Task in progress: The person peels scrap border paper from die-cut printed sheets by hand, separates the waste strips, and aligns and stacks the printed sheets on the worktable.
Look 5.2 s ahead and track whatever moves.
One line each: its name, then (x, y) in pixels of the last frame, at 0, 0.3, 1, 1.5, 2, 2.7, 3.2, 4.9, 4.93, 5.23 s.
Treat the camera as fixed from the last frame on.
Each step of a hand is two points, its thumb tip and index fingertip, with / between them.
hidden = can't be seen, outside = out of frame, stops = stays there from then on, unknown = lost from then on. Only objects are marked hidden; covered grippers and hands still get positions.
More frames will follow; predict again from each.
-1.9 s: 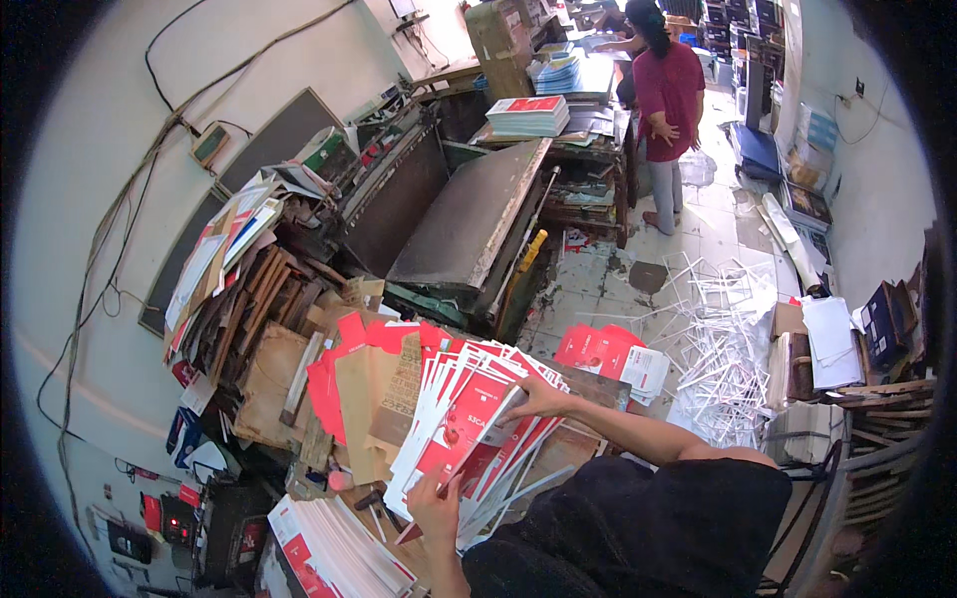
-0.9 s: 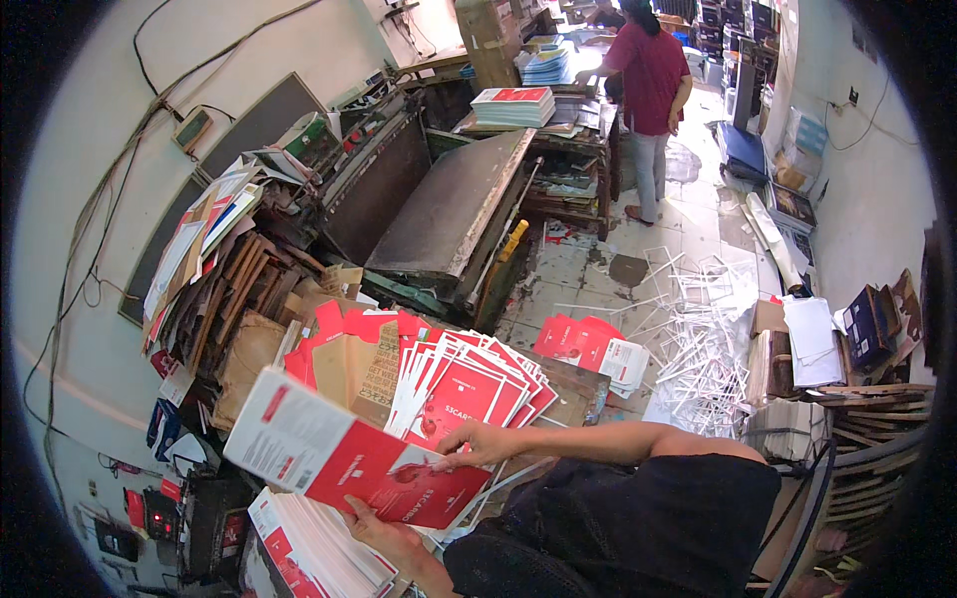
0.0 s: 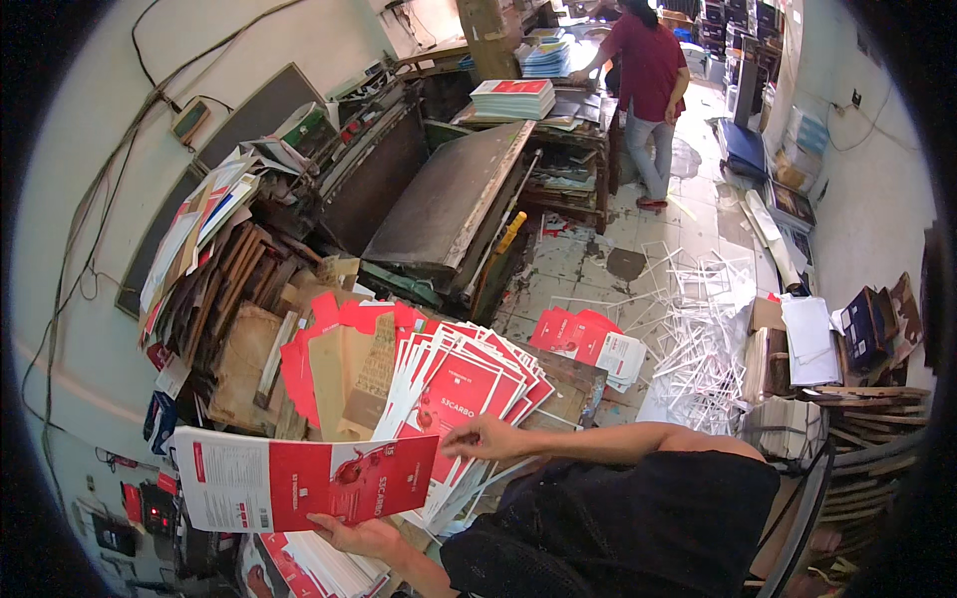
bundle of red and white printed sheets: (307, 481) (373, 443) (443, 415) (436, 440) (436, 441) (460, 419) (472, 437) (597, 293) (596, 297) (581, 334)
left hand: (309, 519)/(302, 498) (387, 472)/(371, 467) (425, 467)/(417, 463) (392, 515)/(377, 509) (387, 514)/(373, 511) (422, 471)/(406, 463) (403, 488)/(400, 479) (429, 453)/(418, 452) stops
right hand: (452, 460)/(444, 453) (432, 424)/(416, 394) (485, 391)/(475, 366) (484, 394)/(484, 348) (491, 392)/(485, 364) (525, 382)/(527, 363) (525, 399)/(526, 348) (652, 305)/(647, 303) (651, 311)/(646, 309) (640, 368)/(655, 372)

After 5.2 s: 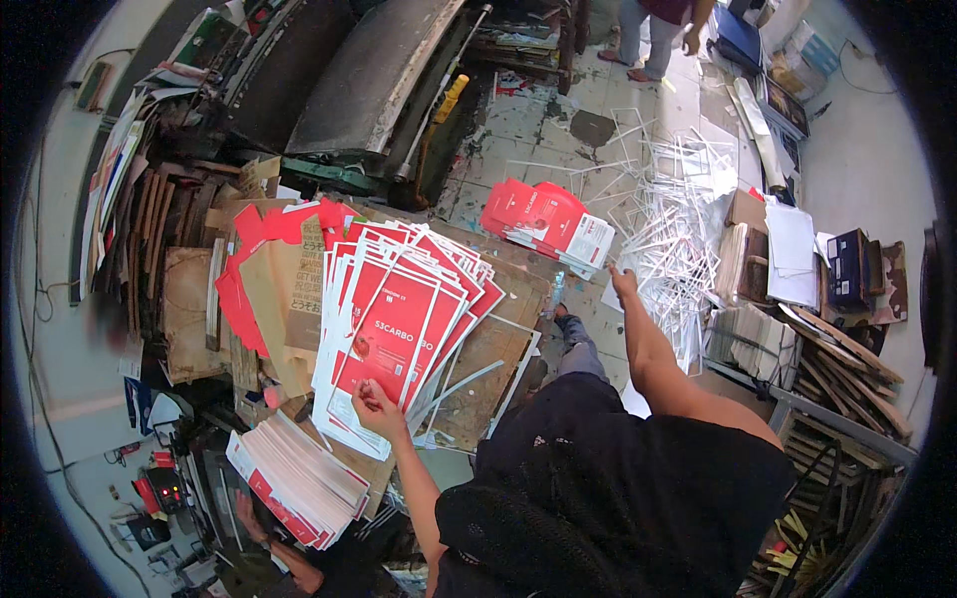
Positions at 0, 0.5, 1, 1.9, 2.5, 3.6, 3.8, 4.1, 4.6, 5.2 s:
left hand: (370, 385)/(360, 384) (325, 351)/(324, 350) (272, 313)/(279, 311) (268, 313)/(276, 307) (277, 317)/(287, 322) (280, 293)/(279, 294) (277, 297)/(275, 298) (219, 336)/(211, 331) (354, 490)/(340, 481) (566, 476)/(558, 473)
right hand: (601, 261)/(617, 264) (369, 220)/(365, 213) (281, 306)/(281, 295) (288, 313)/(271, 305) (312, 326)/(279, 311) (259, 262)/(259, 260) (288, 314)/(294, 305) (373, 357)/(367, 339) (435, 370)/(429, 349) (598, 304)/(596, 295)

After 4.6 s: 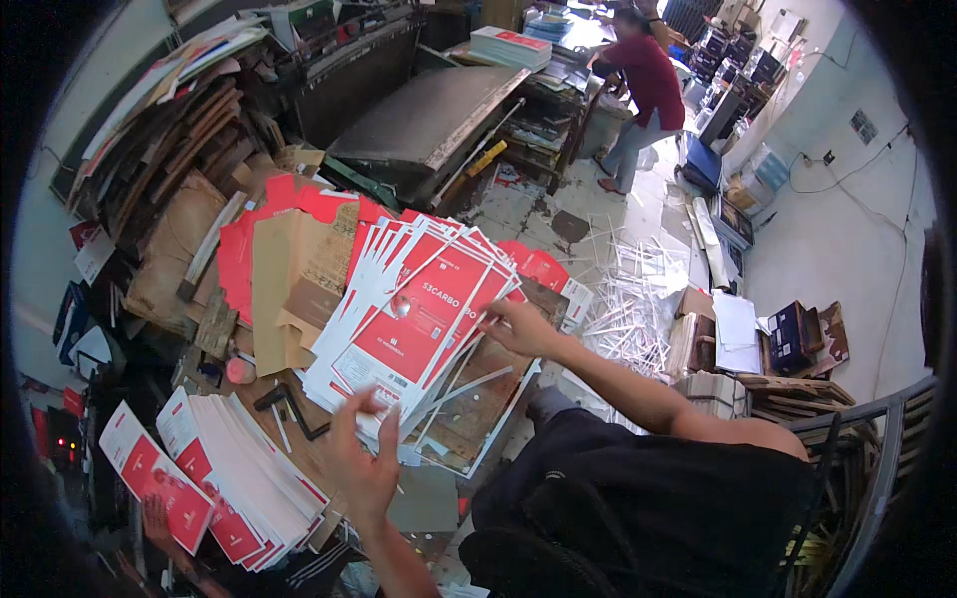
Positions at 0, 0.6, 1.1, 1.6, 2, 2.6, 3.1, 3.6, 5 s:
bundle of red and white printed sheets: (414, 324) (414, 324) (414, 324) (414, 324) (414, 324) (409, 337) (411, 367) (424, 352) (276, 371)
left hand: (399, 423)/(380, 410) (564, 500)/(552, 501) (732, 466)/(734, 430) (613, 499)/(611, 508) (639, 556)/(635, 552) (451, 466)/(440, 458) (427, 370)/(430, 361) (442, 349)/(448, 343) (360, 397)/(340, 386)
right hand: (485, 330)/(481, 312) (596, 332)/(592, 327) (600, 361)/(594, 358) (432, 327)/(411, 299) (411, 316)/(391, 273) (375, 321)/(369, 287) (383, 332)/(375, 311) (406, 335)/(393, 299) (364, 296)/(361, 282)

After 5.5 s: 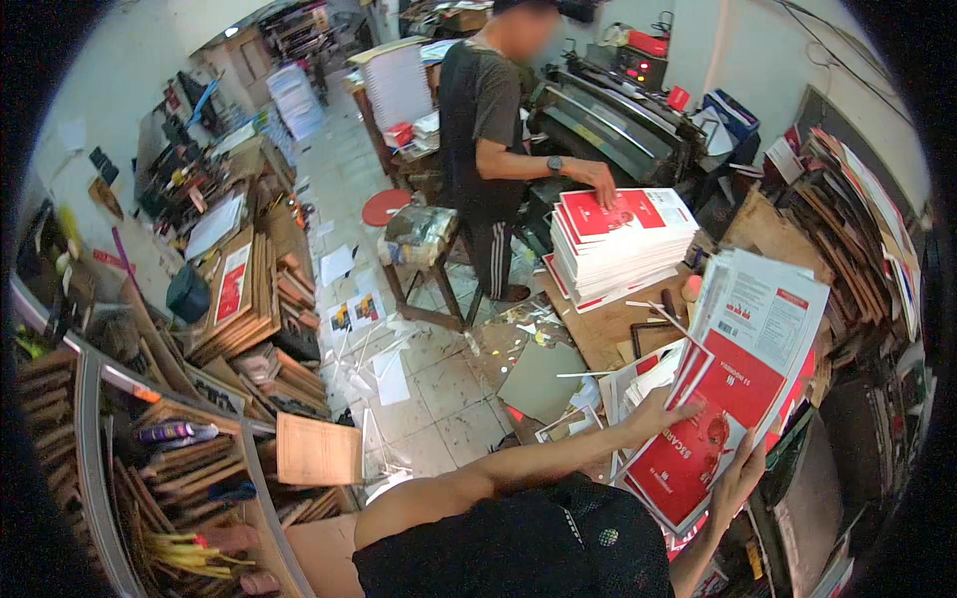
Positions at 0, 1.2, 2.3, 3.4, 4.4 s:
bundle of red and white printed sheets: (725, 389) (723, 389) (758, 381) (723, 469) (863, 472)
white scrap border strips: (680, 366) (678, 382) (688, 387) (715, 431) (686, 425)
left hand: (700, 405)/(701, 388) (702, 355)/(710, 344) (705, 426)/(708, 417) (650, 388)/(664, 397) (668, 340)/(675, 356)
right hand: (753, 436)/(745, 433) (774, 425)/(764, 414) (799, 428)/(777, 443) (722, 478)/(749, 484) (847, 518)/(838, 513)

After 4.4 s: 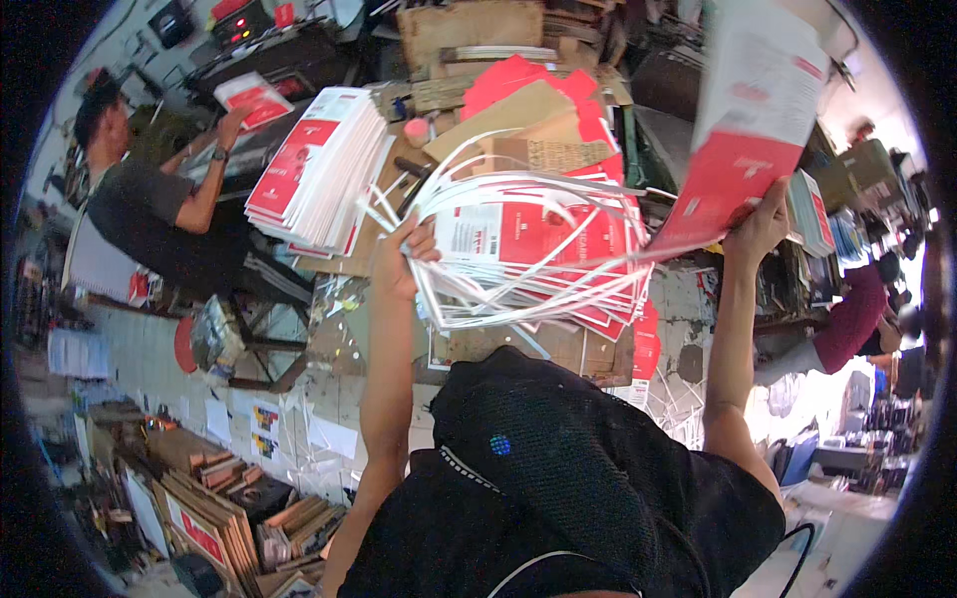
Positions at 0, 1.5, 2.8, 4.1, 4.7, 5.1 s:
bundle of red and white printed sheets: (743, 135) (586, 482) (540, 241) (710, 371) (647, 352) (647, 352)
left hand: (410, 213)/(432, 217) (659, 410)/(675, 396) (469, 225)/(451, 191) (499, 261)/(495, 246) (576, 383)/(602, 386) (637, 460)/(687, 412)
right hand: (771, 183)/(753, 184) (602, 487)/(585, 502) (636, 286)/(662, 268) (715, 397)/(711, 397) (617, 399)/(625, 406) (645, 336)/(654, 327)

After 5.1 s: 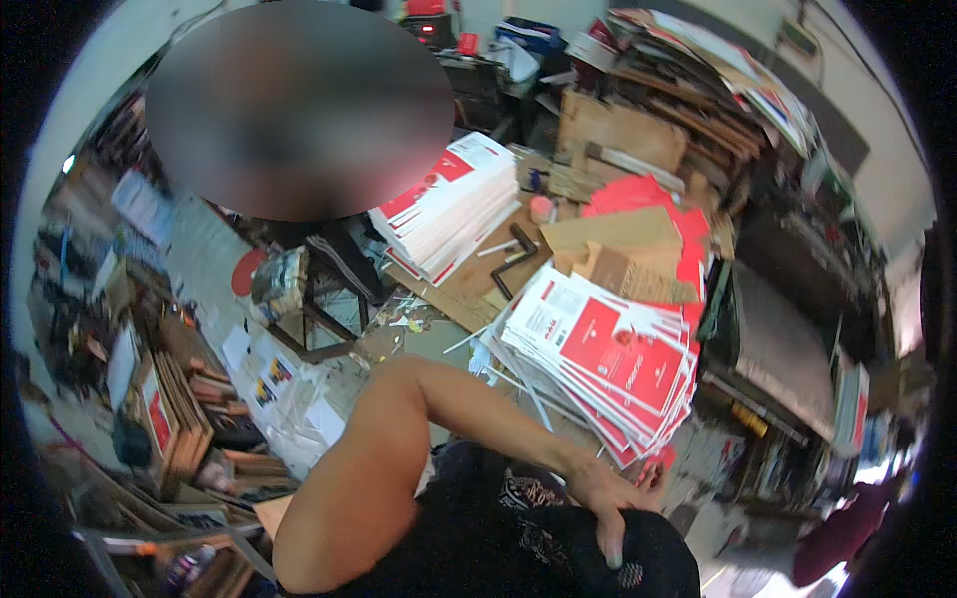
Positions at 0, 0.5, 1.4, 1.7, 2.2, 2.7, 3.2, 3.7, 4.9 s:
bundle of red and white printed sheets: (595, 341) (595, 341) (595, 341) (595, 341) (595, 341) (595, 341) (595, 341) (589, 348) (579, 371)
left hand: (592, 558)/(654, 544) (565, 481)/(614, 460) (446, 463)/(439, 467) (432, 476)/(427, 473) (436, 483)/(442, 483) (434, 482)/(447, 481) (584, 402)/(578, 405) (605, 403)/(601, 405) (578, 392)/(581, 398)
right hand: (653, 474)/(665, 469) (680, 415)/(690, 408) (648, 372)/(646, 370) (635, 396)/(632, 398) (574, 539)/(575, 538) (566, 548)/(566, 544) (629, 326)/(644, 309) (611, 342)/(640, 321) (593, 353)/(623, 345)

